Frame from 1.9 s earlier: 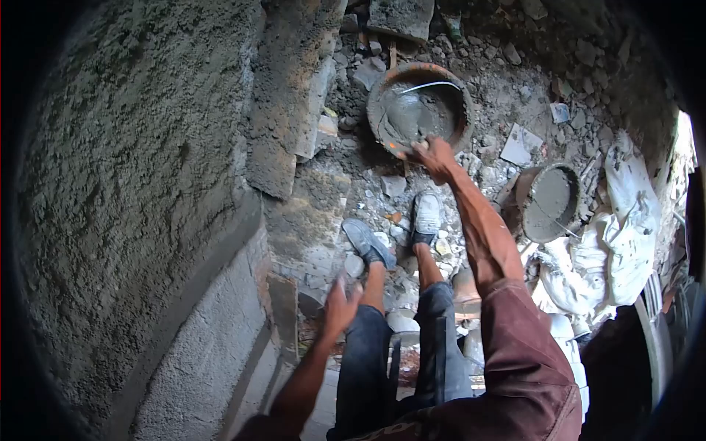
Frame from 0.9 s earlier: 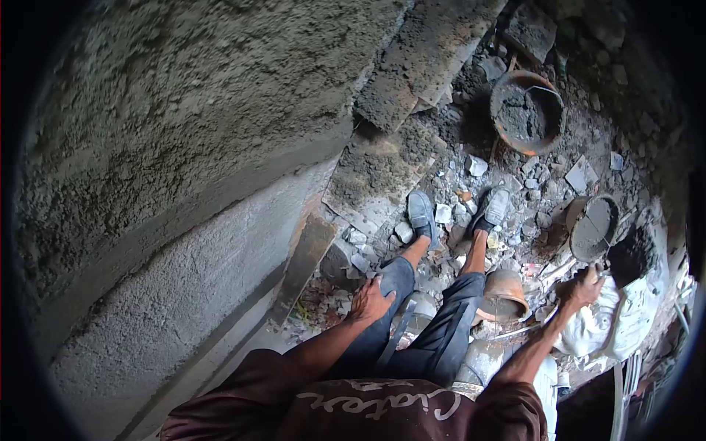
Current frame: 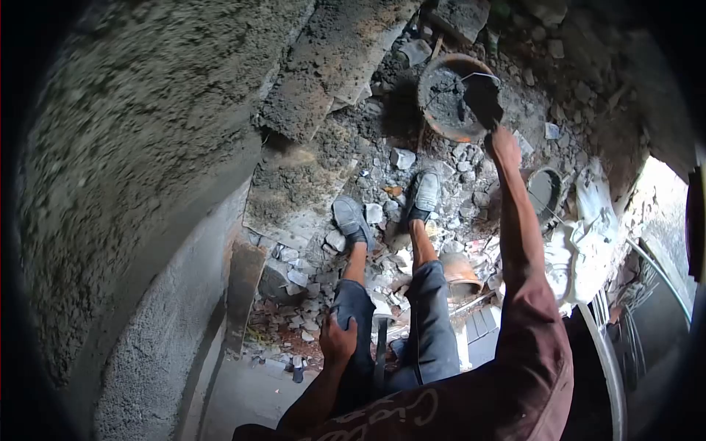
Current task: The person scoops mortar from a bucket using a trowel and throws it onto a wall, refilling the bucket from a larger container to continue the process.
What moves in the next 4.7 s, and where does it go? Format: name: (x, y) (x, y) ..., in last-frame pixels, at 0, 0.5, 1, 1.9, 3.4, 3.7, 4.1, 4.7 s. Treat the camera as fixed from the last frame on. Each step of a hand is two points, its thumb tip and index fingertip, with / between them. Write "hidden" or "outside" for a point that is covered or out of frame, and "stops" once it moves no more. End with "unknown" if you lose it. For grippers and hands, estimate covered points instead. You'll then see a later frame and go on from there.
steel trowel with wooden handle: (484, 105) (471, 119) (568, 218) (484, 101) (212, 236) (495, 123) (459, 107) (538, 155)
left hand: (352, 319)/(334, 310) (369, 315)/(348, 308) (351, 317)/(331, 304) (364, 314)/(347, 308) (345, 313)/(327, 306) (360, 314)/(344, 307) (379, 317)/(361, 310) (363, 307)/(343, 295)
right hand: (490, 129)/(492, 131) (476, 149)/(476, 144) (524, 230)/(528, 227) (487, 122)/(488, 126) (223, 282)/(230, 274) (494, 150)/(499, 151) (457, 123)/(465, 130) (521, 189)/(511, 188)

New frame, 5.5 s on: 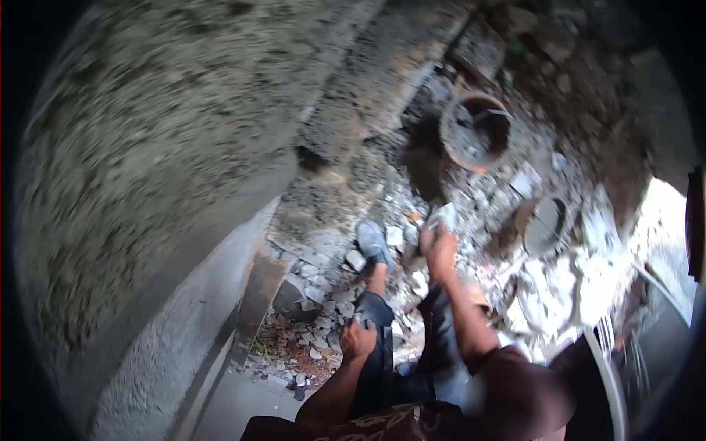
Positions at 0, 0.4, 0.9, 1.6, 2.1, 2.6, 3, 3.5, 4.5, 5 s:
steel trowel with wooden handle: (426, 182) (483, 131) (479, 142) (555, 201) (419, 173) (470, 141) (492, 149) (516, 222) (271, 206) (499, 246)
left hand: (369, 320)/(358, 315) (390, 325)/(377, 320) (393, 318)/(379, 309) (366, 318)/(353, 310) (375, 319)/(363, 313) (396, 325)/(383, 319) (397, 328)/(378, 318) (372, 323)/(357, 313) (359, 328)/(350, 322) (357, 327)/(346, 322)
right hand: (427, 225)/(435, 222) (481, 148)/(482, 148) (489, 173)/(487, 171) (498, 185)/(495, 186) (418, 218)/(428, 213) (465, 152)/(472, 152) (491, 178)/(493, 173) (474, 230)/(480, 231) (260, 243)/(259, 245) (440, 220)/(442, 220)

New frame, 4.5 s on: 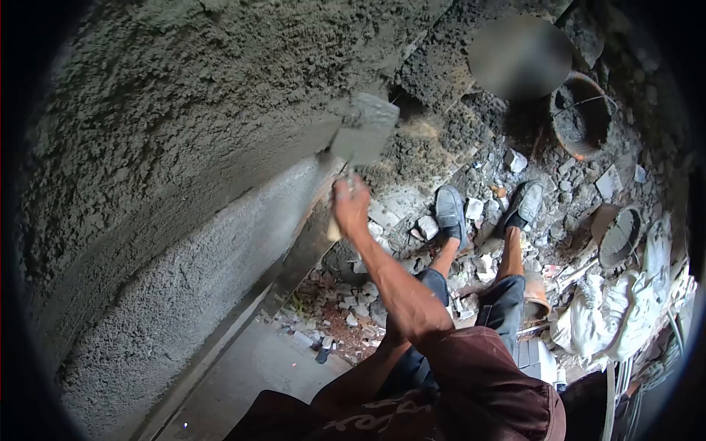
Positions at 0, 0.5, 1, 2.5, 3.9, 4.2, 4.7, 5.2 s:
steel trowel with wooden handle: (362, 137) (611, 238) (596, 150) (620, 162) (590, 141) (658, 196) (388, 49) (599, 125)
left hand: (427, 304)/(418, 295) (428, 302)/(416, 294) (450, 304)/(437, 295) (442, 293)/(432, 283) (471, 293)/(456, 280) (463, 293)/(447, 277) (444, 291)/(434, 282) (462, 307)/(452, 298)
right hand: (340, 178)/(338, 182) (560, 192)/(559, 193) (583, 188)/(591, 187) (553, 154)/(560, 155) (593, 179)/(591, 173) (637, 220)/(633, 215) (459, 75)/(470, 66) (606, 140)/(606, 142)

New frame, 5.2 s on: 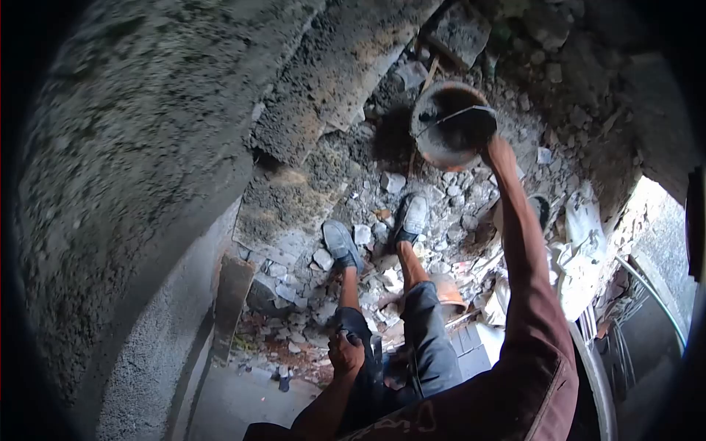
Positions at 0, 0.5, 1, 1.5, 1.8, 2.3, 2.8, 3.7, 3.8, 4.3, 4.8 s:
steel trowel with wooden handle: (477, 130) (448, 133) (482, 156) (538, 148) (265, 191) (501, 173) (500, 192) (436, 204) (416, 224) (415, 249) (585, 248)
orange mortar bucket with wire handle: (453, 125) (453, 125) (453, 125) (453, 125) (453, 125) (453, 125) (461, 125) (428, 222) (420, 230) (440, 244) (395, 215)
left hand: (356, 337)/(345, 331) (364, 334)/(352, 329) (353, 324)/(337, 313) (327, 328)/(314, 319) (331, 332)/(322, 327) (360, 305)/(346, 298) (439, 122)/(422, 101) (401, 242)/(392, 213) (390, 255)/(378, 225) (389, 283)/(374, 249) (355, 263)/(329, 232)
right hand: (486, 144)/(487, 145) (452, 149)/(454, 143) (480, 195)/(475, 197) (471, 149)/(470, 149) (261, 244)/(269, 236) (474, 198)/(482, 196) (494, 227)/(497, 222) (443, 229)/(448, 222) (422, 256)/(424, 234) (442, 305)/(440, 282) (554, 308)/(548, 294)

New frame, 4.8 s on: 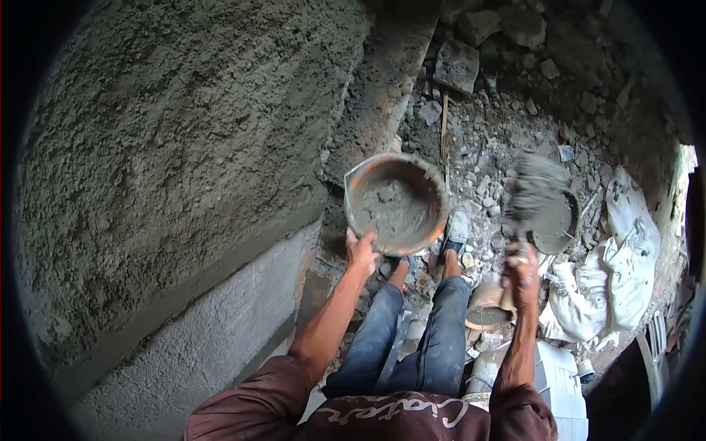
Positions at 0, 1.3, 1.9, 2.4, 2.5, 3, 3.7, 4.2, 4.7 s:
steel trowel with wooden handle: (534, 198) (342, 226) (330, 237) (580, 152) (616, 168) (320, 136) (341, 211) (308, 251) (564, 110)
orange mortar bucket with wire handle: (396, 204) (311, 225) (310, 229) (336, 209) (334, 219) (337, 241) (293, 241) (286, 244) (322, 200)
left hand: (373, 234)/(360, 219) (305, 251)/(291, 230) (295, 255)/(288, 234) (316, 239)/(304, 229) (316, 248)/(303, 239) (328, 269)/(323, 270) (294, 267)/(285, 247) (277, 270)/(270, 247) (305, 237)/(290, 223)
right hand: (513, 253)/(512, 246) (352, 248)/(360, 246) (350, 277)/(354, 262) (541, 200)/(539, 200) (570, 185)/(569, 186) (308, 176)/(319, 175) (358, 236)/(367, 228) (341, 298)/(341, 289) (531, 188)/(528, 179)

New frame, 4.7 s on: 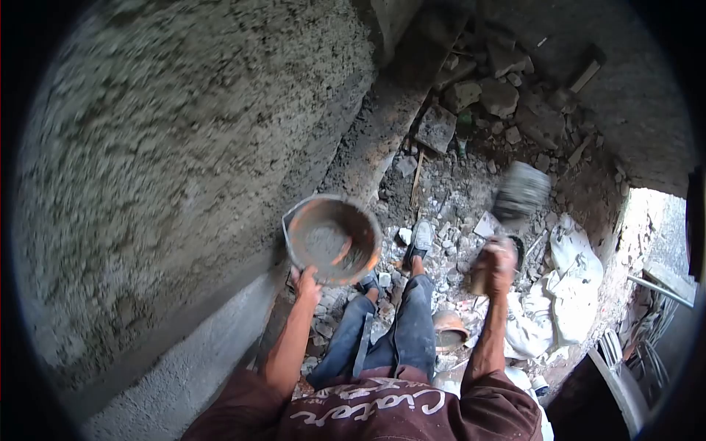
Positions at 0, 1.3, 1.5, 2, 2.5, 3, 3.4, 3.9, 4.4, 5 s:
steel trowel with wooden handle: (518, 198) (343, 220) (337, 253) (329, 250) (409, 199) (534, 178) (337, 182) (319, 241) (312, 244) (337, 221)
orange mortar bucket with wire handle: (333, 239) (339, 237) (330, 251) (343, 241) (371, 198) (337, 241) (331, 259) (331, 236) (304, 252) (355, 207)
left hand: (315, 267)/(298, 255) (321, 258)/(307, 240) (309, 271)/(294, 253) (310, 269)/(304, 253) (349, 231)/(332, 213) (325, 265)/(305, 260) (324, 280)/(306, 284) (310, 257)/(300, 239) (278, 269)/(274, 259) (316, 238)/(305, 216)
right hand: (492, 243)/(490, 237) (368, 244)/(373, 239) (359, 256)/(362, 252) (344, 275)/(345, 276) (422, 241)/(421, 242) (488, 180)/(491, 183) (340, 219)/(348, 217) (342, 253)/(346, 250) (340, 252)/(348, 253) (353, 249)/(352, 255)

